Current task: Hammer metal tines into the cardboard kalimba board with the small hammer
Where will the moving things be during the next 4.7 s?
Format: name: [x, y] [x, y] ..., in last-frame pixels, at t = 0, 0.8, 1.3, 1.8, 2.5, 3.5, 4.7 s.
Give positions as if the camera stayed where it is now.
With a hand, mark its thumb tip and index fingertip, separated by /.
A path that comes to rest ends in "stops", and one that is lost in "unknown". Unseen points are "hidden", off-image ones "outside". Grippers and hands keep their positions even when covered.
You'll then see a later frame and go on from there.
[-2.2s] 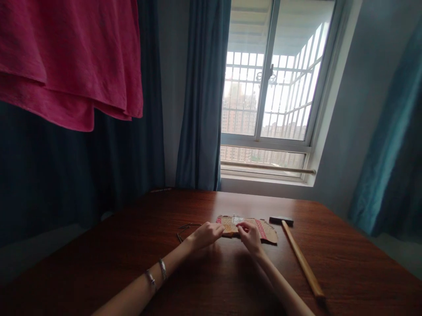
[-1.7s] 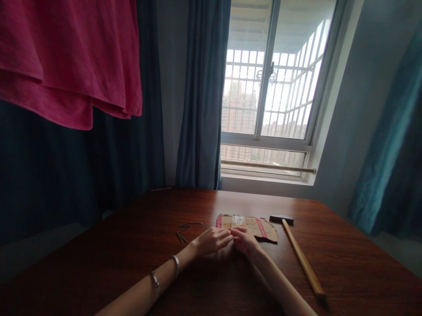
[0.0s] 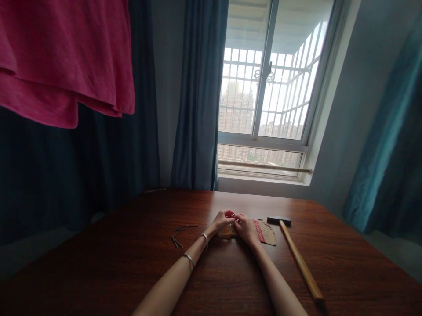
small wooden-handled hammer: [294, 250] [294, 250] [295, 251] [282, 244] [260, 232] [252, 236] [250, 238]
right hand: [236, 221]/[232, 221] [250, 221]/[246, 216] [291, 248]/[298, 251] unknown

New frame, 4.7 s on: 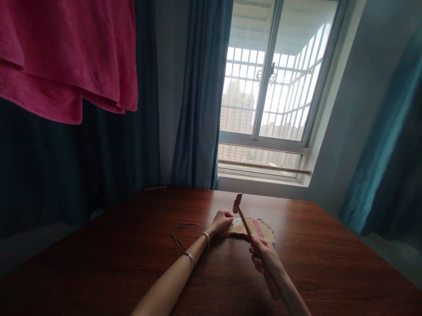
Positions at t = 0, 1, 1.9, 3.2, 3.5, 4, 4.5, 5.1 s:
small wooden-handled hammer: [251, 237] [250, 238] [250, 236] [251, 238] [266, 233] [291, 245] [292, 248] [293, 250]
left hand: [234, 219]/[233, 219] [234, 219]/[233, 219] [234, 219]/[234, 222] [234, 219]/[234, 221] [232, 221]/[234, 219] [223, 215]/[226, 214] [225, 215]/[226, 218] [225, 216]/[227, 219]
right hand: [253, 233]/[250, 241] [252, 234]/[250, 241] [252, 234]/[252, 245] [253, 234]/[250, 240] [263, 237]/[263, 240] [289, 246]/[287, 244] [290, 247]/[289, 243] [292, 249]/[293, 248]

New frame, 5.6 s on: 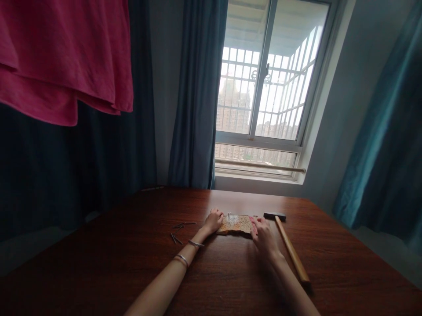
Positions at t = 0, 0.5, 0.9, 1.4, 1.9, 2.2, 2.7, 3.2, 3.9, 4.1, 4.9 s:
thin metal nail: [179, 225] [179, 225] [179, 225] [180, 223] [181, 223] [198, 213] [228, 222] [232, 223] [232, 214] stops
left hand: [223, 215]/[224, 217] [223, 215]/[224, 218] [217, 213]/[221, 211] [181, 221]/[182, 222] [180, 223]/[180, 224] [198, 214]/[198, 215] [229, 222]/[228, 223] [232, 224]/[232, 226] [225, 211]/[226, 203] [226, 211]/[227, 203] [231, 218]/[232, 214]
right hand: [255, 228]/[252, 222] [241, 227]/[241, 221] [241, 226]/[241, 221] [241, 226]/[241, 221] [241, 227]/[241, 220] [242, 225]/[240, 219] [236, 221]/[233, 222] [234, 222]/[230, 224] [234, 212]/[232, 212] [234, 213]/[232, 212] [234, 217]/[232, 219]

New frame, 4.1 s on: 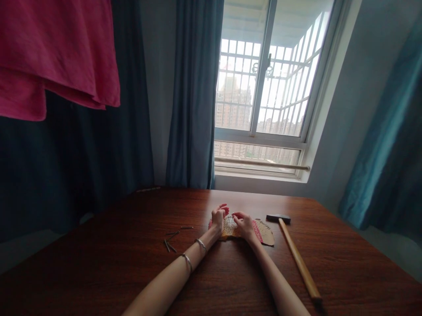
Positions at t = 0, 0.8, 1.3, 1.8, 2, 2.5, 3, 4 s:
small wooden-handled hammer: [293, 249] [293, 249] [293, 249] [293, 249] [293, 249] [296, 251] [259, 240] [252, 242]
left hand: [225, 215]/[227, 205] [230, 222]/[232, 218] [233, 219]/[233, 218] stops
right hand: [234, 216]/[231, 216] [234, 221]/[232, 223] [234, 222]/[232, 223] [267, 228]/[269, 219] [288, 246]/[297, 241] [297, 254]/[298, 261] [268, 251]/[264, 239] [257, 248]/[256, 237]

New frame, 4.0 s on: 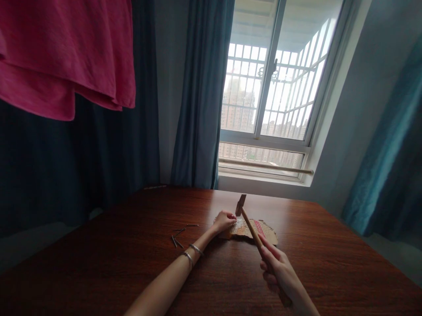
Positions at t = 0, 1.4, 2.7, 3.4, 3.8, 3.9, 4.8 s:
small wooden-handled hammer: [257, 240] [254, 240] [256, 235] [291, 244] [305, 252] [304, 254] [301, 254]
right hand: [262, 245]/[261, 236] [259, 245]/[258, 237] [260, 243]/[259, 234] [294, 256]/[296, 250] [308, 262]/[307, 258] [307, 263]/[307, 259] [296, 253]/[298, 244]

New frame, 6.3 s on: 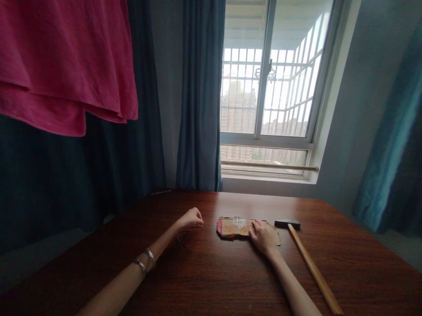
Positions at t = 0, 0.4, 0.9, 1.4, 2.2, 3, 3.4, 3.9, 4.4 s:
thin metal nail: [197, 227] [199, 228] [203, 227] [225, 231] [243, 214] [241, 220] stops
left hand: [203, 223]/[202, 224] [199, 226]/[201, 228] [201, 225]/[202, 227] [221, 237]/[222, 237] [224, 211]/[225, 207] [237, 211]/[237, 206] [242, 218]/[240, 215] [241, 218]/[241, 218] [241, 218]/[241, 218]
right hand: [252, 228]/[252, 222] [252, 228]/[252, 223] [253, 228]/[252, 221] [227, 229]/[225, 233] [245, 215]/[244, 214] [243, 221]/[240, 220] [242, 221]/[240, 222] [245, 219]/[242, 214] [301, 250]/[307, 244]

